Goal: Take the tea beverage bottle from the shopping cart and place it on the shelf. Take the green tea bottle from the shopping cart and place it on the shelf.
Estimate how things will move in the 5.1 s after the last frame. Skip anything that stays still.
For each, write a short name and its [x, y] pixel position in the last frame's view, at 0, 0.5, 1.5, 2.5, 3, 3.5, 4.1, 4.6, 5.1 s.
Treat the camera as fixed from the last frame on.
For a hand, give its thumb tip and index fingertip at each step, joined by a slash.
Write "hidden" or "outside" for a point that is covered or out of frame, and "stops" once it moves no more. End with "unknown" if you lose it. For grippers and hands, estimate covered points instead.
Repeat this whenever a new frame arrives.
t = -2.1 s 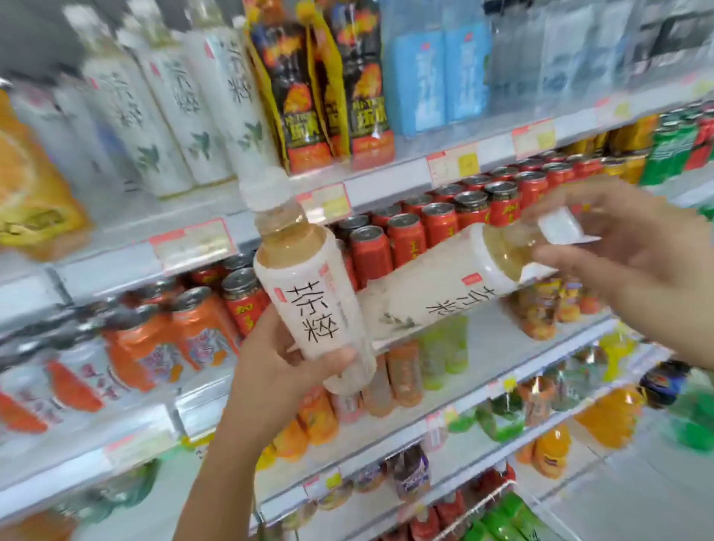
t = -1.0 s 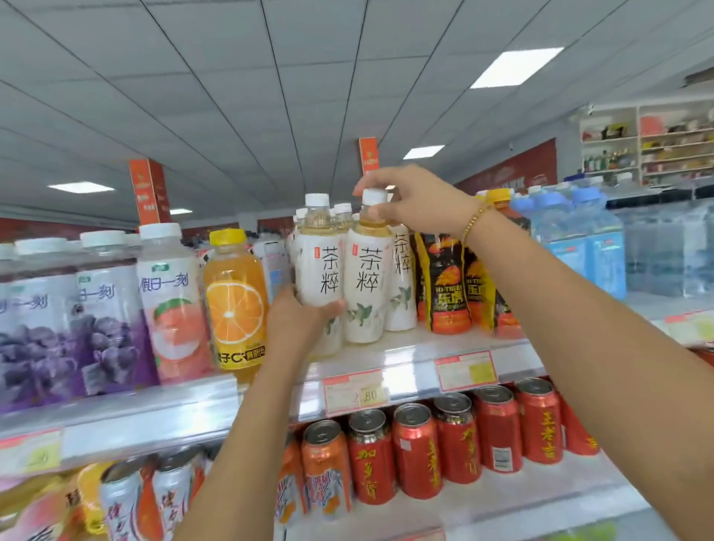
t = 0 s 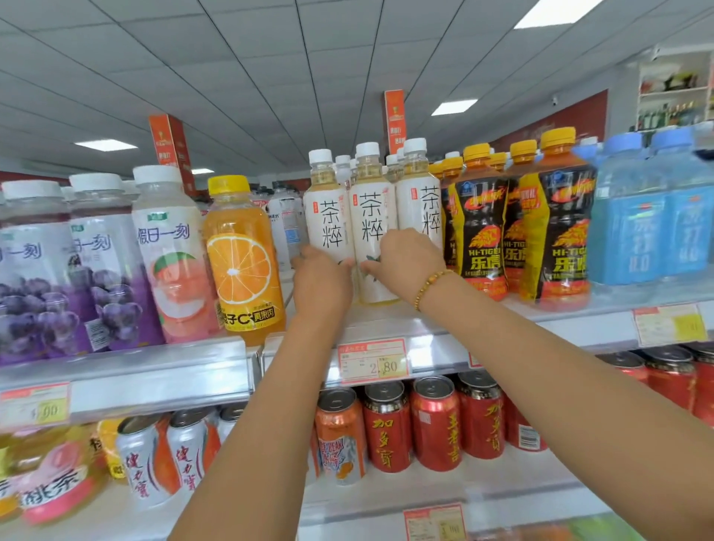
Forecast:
green tea bottle with green cap: hidden hidden outside outside outside outside outside outside [674, 508]
green tea bottle with green cap: hidden hidden outside outside outside outside outside outside [703, 504]
left hand: [349, 256]/[307, 249] [375, 267]/[367, 274] outside outside outside outside outside outside/[697, 540] [678, 523]/[627, 499]
right hand: [358, 259]/[386, 260] [406, 289]/[443, 315] outside outside outside outside outside outside [703, 512]/[708, 484]

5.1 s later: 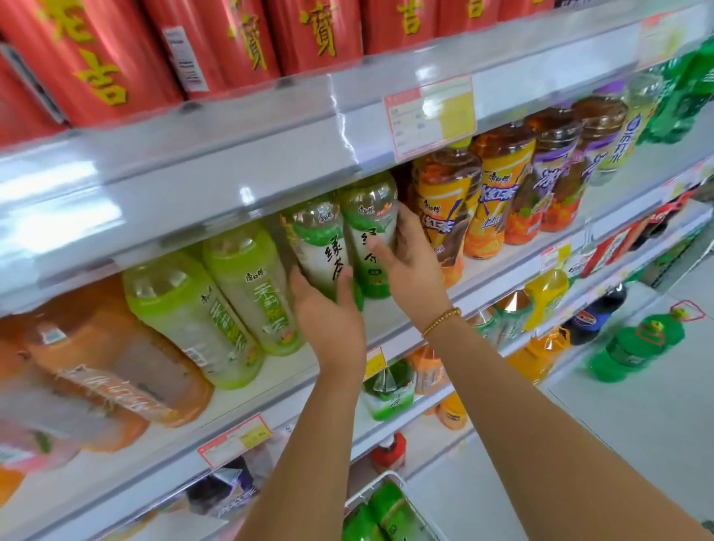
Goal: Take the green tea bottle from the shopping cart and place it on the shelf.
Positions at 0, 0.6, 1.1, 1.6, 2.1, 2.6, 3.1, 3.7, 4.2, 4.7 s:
green tea bottle with green cap: [324, 248] [305, 223] [292, 215] [275, 209] [276, 213] [272, 230] stops
green tea bottle with green cap: [371, 232] [344, 211] [331, 200] [313, 198] [311, 201] [301, 216] stops
left hand: [343, 264]/[299, 256] [310, 247]/[285, 246] [339, 273]/[303, 237] [323, 264]/[285, 235] [319, 265]/[284, 238] [359, 408]/[350, 419] outside outside outside outside
right hand: [370, 242]/[386, 207] [355, 240]/[369, 229] [329, 230]/[349, 214] [314, 221]/[332, 230] [314, 222]/[339, 226] [368, 347]/[401, 378] outside outside outside outside

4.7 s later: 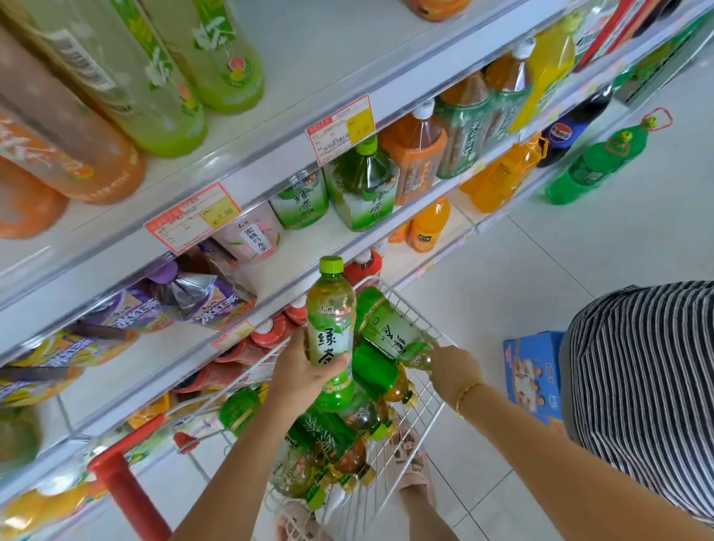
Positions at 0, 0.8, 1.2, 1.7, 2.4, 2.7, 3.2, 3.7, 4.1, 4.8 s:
green tea bottle with green cap: [331, 332] [326, 326] hidden outside outside outside outside outside outside outside
green tea bottle with green cap: [395, 331] [405, 317] outside outside outside outside outside outside outside outside
left hand: [355, 357]/[328, 332] [352, 354]/[322, 329] [351, 148]/[247, 35] [365, 5]/outside outside outside outside outside outside outside
right hand: [444, 367]/[435, 364] [412, 310]/[423, 294] [682, 0]/outside outside outside outside outside outside outside outside

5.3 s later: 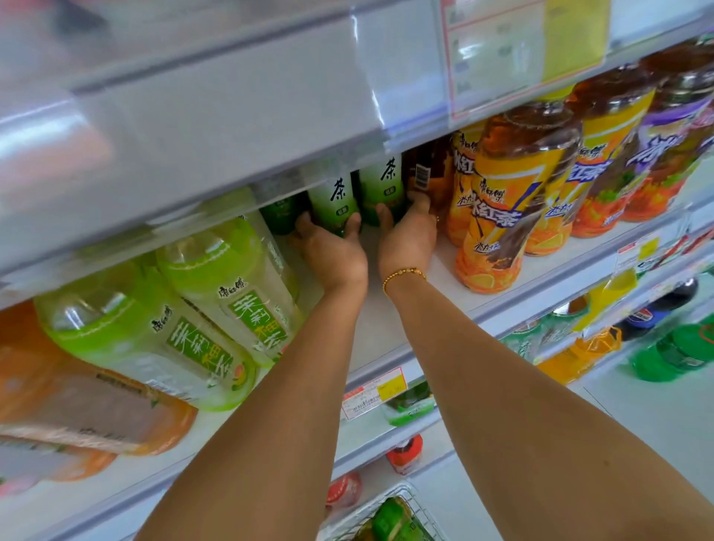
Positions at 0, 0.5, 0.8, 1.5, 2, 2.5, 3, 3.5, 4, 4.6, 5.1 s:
green tea bottle with green cap: outside outside outside outside outside outside outside outside outside [296, 466] [356, 277]
green tea bottle with green cap: hidden hidden hidden outside outside outside outside outside outside hidden [543, 284]
left hand: [356, 217]/[309, 211] [364, 249]/[341, 235] [335, 452]/[337, 498] outside outside outside outside outside outside [380, 421]/[309, 381] [399, 321]/[342, 277]
right hand: [386, 204]/[412, 192] [374, 244]/[394, 220] [386, 441]/[409, 461] outside outside outside outside outside outside [525, 417]/[515, 349] [520, 267]/[490, 214]

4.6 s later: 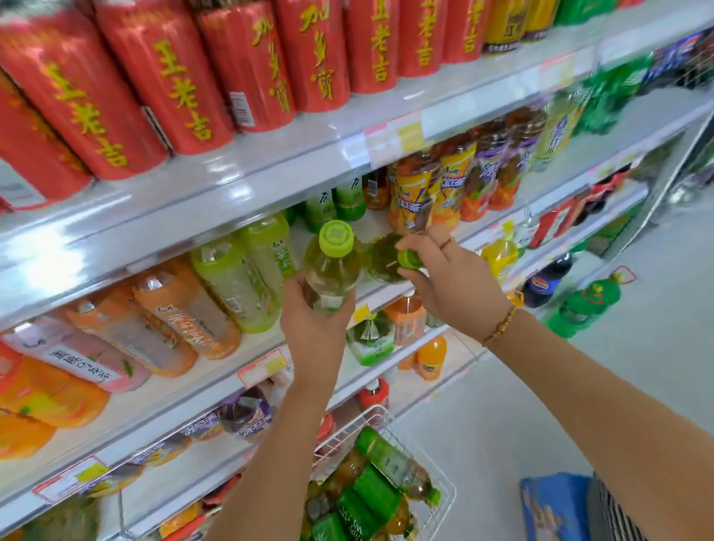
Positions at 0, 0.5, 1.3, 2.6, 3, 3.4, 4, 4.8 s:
green tea bottle with green cap: [331, 271] [342, 228] [326, 225] [296, 219] stops
green tea bottle with green cap: [388, 258] [390, 216] [375, 219] [377, 227] [380, 228] [359, 218] [359, 219] [367, 202]
left hand: [355, 294]/[322, 279] [362, 259]/[331, 239] [330, 244]/[313, 244] [343, 256]/[302, 237] [360, 257]/[338, 215] [377, 245]/[349, 215] [381, 229]/[343, 211] [377, 216]/[359, 213]
right hand: [404, 266]/[400, 244] [408, 222]/[393, 200] [396, 240]/[395, 218] [406, 251]/[404, 236] [408, 241]/[403, 225] [392, 211]/[387, 182] [398, 267]/[395, 263] [406, 280]/[398, 262]

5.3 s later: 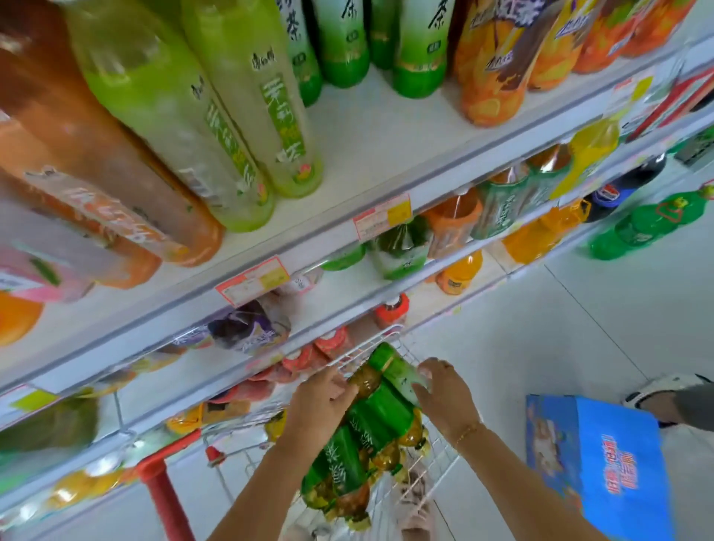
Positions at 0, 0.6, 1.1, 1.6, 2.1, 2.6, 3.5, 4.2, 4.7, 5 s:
green tea bottle with green cap: [402, 374] [407, 378] [415, 383] [347, 406] [305, 380] [321, 304] [373, 39] [376, 49] stops
white wire shopping cart with red handle: [340, 441] [340, 441] [340, 441] [340, 441] [340, 441] [340, 441] [340, 441] [340, 441] [326, 475] [304, 479]
left hand: [355, 386]/[348, 386] [337, 435]/[336, 416] [331, 416]/[329, 401] [340, 438]/[352, 407] [307, 419]/[295, 386] [341, 352]/[310, 307] [408, 55]/[345, 39] [381, 117]/[371, 110] outside/[228, 486] outside/[189, 539]
right hand: [414, 383]/[417, 369] [434, 384]/[425, 383] [422, 382]/[435, 397] [364, 406]/[364, 368] [398, 426]/[411, 417] [392, 321]/[390, 313] [460, 171]/[457, 144] [456, 182]/[454, 140] [296, 455]/[302, 421] outside

